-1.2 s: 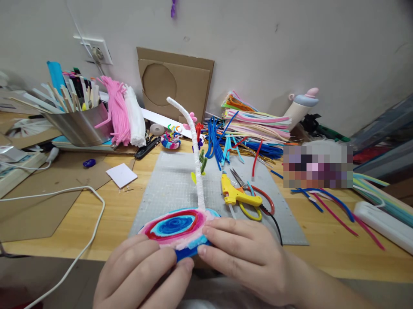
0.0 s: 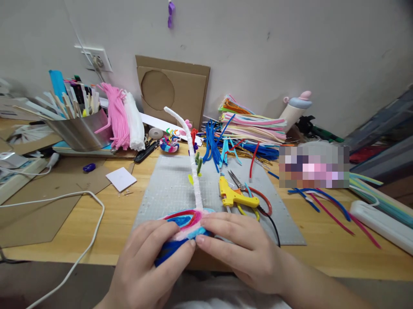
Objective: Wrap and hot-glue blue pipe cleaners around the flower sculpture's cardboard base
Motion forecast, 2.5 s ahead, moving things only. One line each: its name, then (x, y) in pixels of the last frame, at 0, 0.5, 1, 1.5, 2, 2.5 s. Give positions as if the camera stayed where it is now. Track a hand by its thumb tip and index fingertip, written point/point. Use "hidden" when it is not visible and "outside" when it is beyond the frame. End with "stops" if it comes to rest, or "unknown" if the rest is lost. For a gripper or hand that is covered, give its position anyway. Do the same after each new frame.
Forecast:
flower sculpture with round multicolored base and white stem: (182, 225) (184, 223) (185, 222) (184, 218) (179, 217) (178, 215)
blue pipe cleaner: (170, 251) (171, 251) (172, 250) (168, 248) (157, 244) (185, 233)
left hand: (173, 247)/(193, 245) (170, 250)/(189, 246) (170, 270)/(177, 236) (171, 244)/(179, 229) (152, 243)/(155, 236) (164, 242)/(179, 236)
right hand: (219, 254)/(198, 244) (224, 244)/(200, 240) (223, 234)/(199, 232) (224, 220)/(200, 225) (222, 209)/(199, 213) (221, 210)/(198, 213)

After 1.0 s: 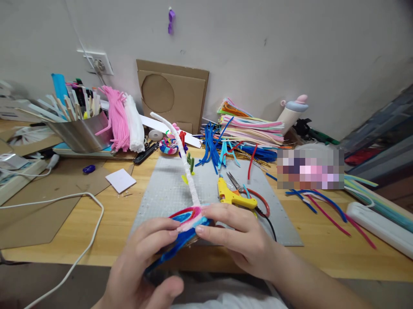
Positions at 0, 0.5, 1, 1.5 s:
flower sculpture with round multicolored base and white stem: (183, 222) (183, 219) (178, 218) (176, 216)
blue pipe cleaner: (171, 250) (167, 248) (156, 244) (183, 234)
left hand: (169, 270)/(175, 236) (170, 244)/(177, 229) (151, 243)/(155, 236) (163, 242)/(178, 237)
right hand: (220, 235)/(197, 233) (222, 221)/(198, 226) (220, 210)/(197, 214) (219, 212)/(197, 214)

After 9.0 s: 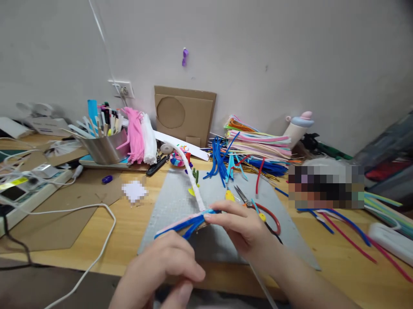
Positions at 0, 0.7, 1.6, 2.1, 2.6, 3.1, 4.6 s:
flower sculpture with round multicolored base and white stem: (186, 223) (188, 226) (199, 230) (199, 227) (195, 227) (187, 228) (196, 229)
yellow hot glue gun: (231, 197) (231, 197) (232, 206) (266, 187) (276, 205) (274, 225) (259, 259)
blue pipe cleaner: (191, 229) (184, 242) (199, 253) (200, 249) (204, 243) (194, 242) (202, 260)
left hand: (195, 287)/(216, 286) (183, 244)/(185, 216) (173, 255)/(200, 237) (182, 251)/(200, 232) (187, 241)/(194, 226) (177, 235)/(183, 226) (190, 242)/(202, 228)
right hand: (226, 221)/(205, 220) (226, 221)/(205, 225) (245, 221)/(235, 201) (261, 202)/(260, 190) (265, 219)/(257, 221) (266, 238)/(253, 238) (247, 268)/(256, 283)

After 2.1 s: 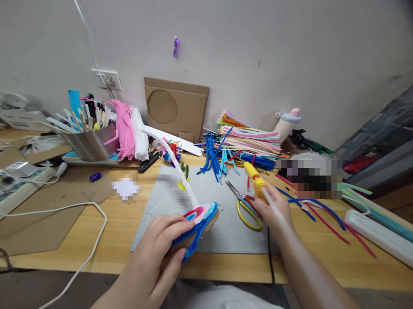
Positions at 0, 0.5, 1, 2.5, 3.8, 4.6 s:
flower sculpture with round multicolored base and white stem: (193, 221) (189, 222) (181, 224) (190, 224) stops
yellow hot glue gun: (257, 181) (267, 197) (265, 216) (251, 249) (252, 250) (260, 246)
blue pipe cleaner: (194, 243) (198, 237) (188, 236) (196, 253) (195, 250) (194, 250)
left hand: (176, 246)/(194, 226) (181, 236)/(187, 221) (171, 230)/(177, 222) (184, 237)/(195, 223) (185, 236)/(192, 223) (179, 237)/(187, 223)
right hand: (252, 195)/(252, 184) (257, 211)/(249, 213) (257, 229)/(245, 230) (239, 258)/(248, 271) (245, 258)/(250, 272) (251, 252)/(246, 258)

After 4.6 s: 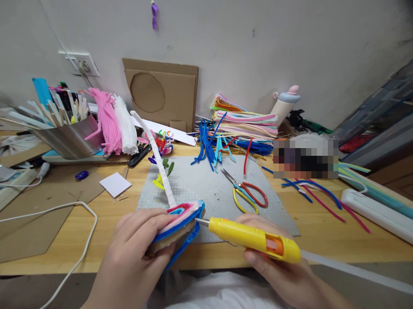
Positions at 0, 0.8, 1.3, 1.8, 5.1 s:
flower sculpture with round multicolored base and white stem: (178, 220) (177, 220) (177, 220) (175, 221) (185, 200)
yellow hot glue gun: (254, 239) (246, 237) (249, 230) (278, 217) (245, 205)
left hand: (168, 234)/(176, 219) (168, 234)/(175, 220) (166, 234)/(175, 220) (166, 234)/(175, 221) (216, 238)/(225, 228)
right hand: (244, 247)/(239, 251) (232, 248)/(243, 256) (237, 239)/(245, 250) (264, 226)/(256, 224) (236, 211)/(230, 206)

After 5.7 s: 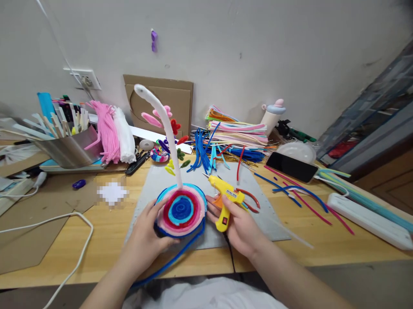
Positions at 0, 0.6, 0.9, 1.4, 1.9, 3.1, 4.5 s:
yellow hot glue gun: (226, 193) (243, 205) (249, 216) (240, 227) (239, 226) (251, 223) (240, 234)
blue pipe cleaner: (173, 257) (184, 255) (181, 244) (180, 242) (180, 242) (181, 242) (184, 246)
left hand: (175, 235)/(168, 201) (172, 239)/(179, 215) (173, 223)/(178, 210) (176, 218)/(178, 205) (176, 218)/(177, 205) (176, 218)/(178, 205) (189, 216)/(186, 206)
right hand: (222, 194)/(217, 195) (238, 208)/(227, 208) (238, 230)/(228, 222) (233, 236)/(236, 247) (230, 232)/(235, 241) (239, 229)/(246, 237) (220, 239)/(240, 249)

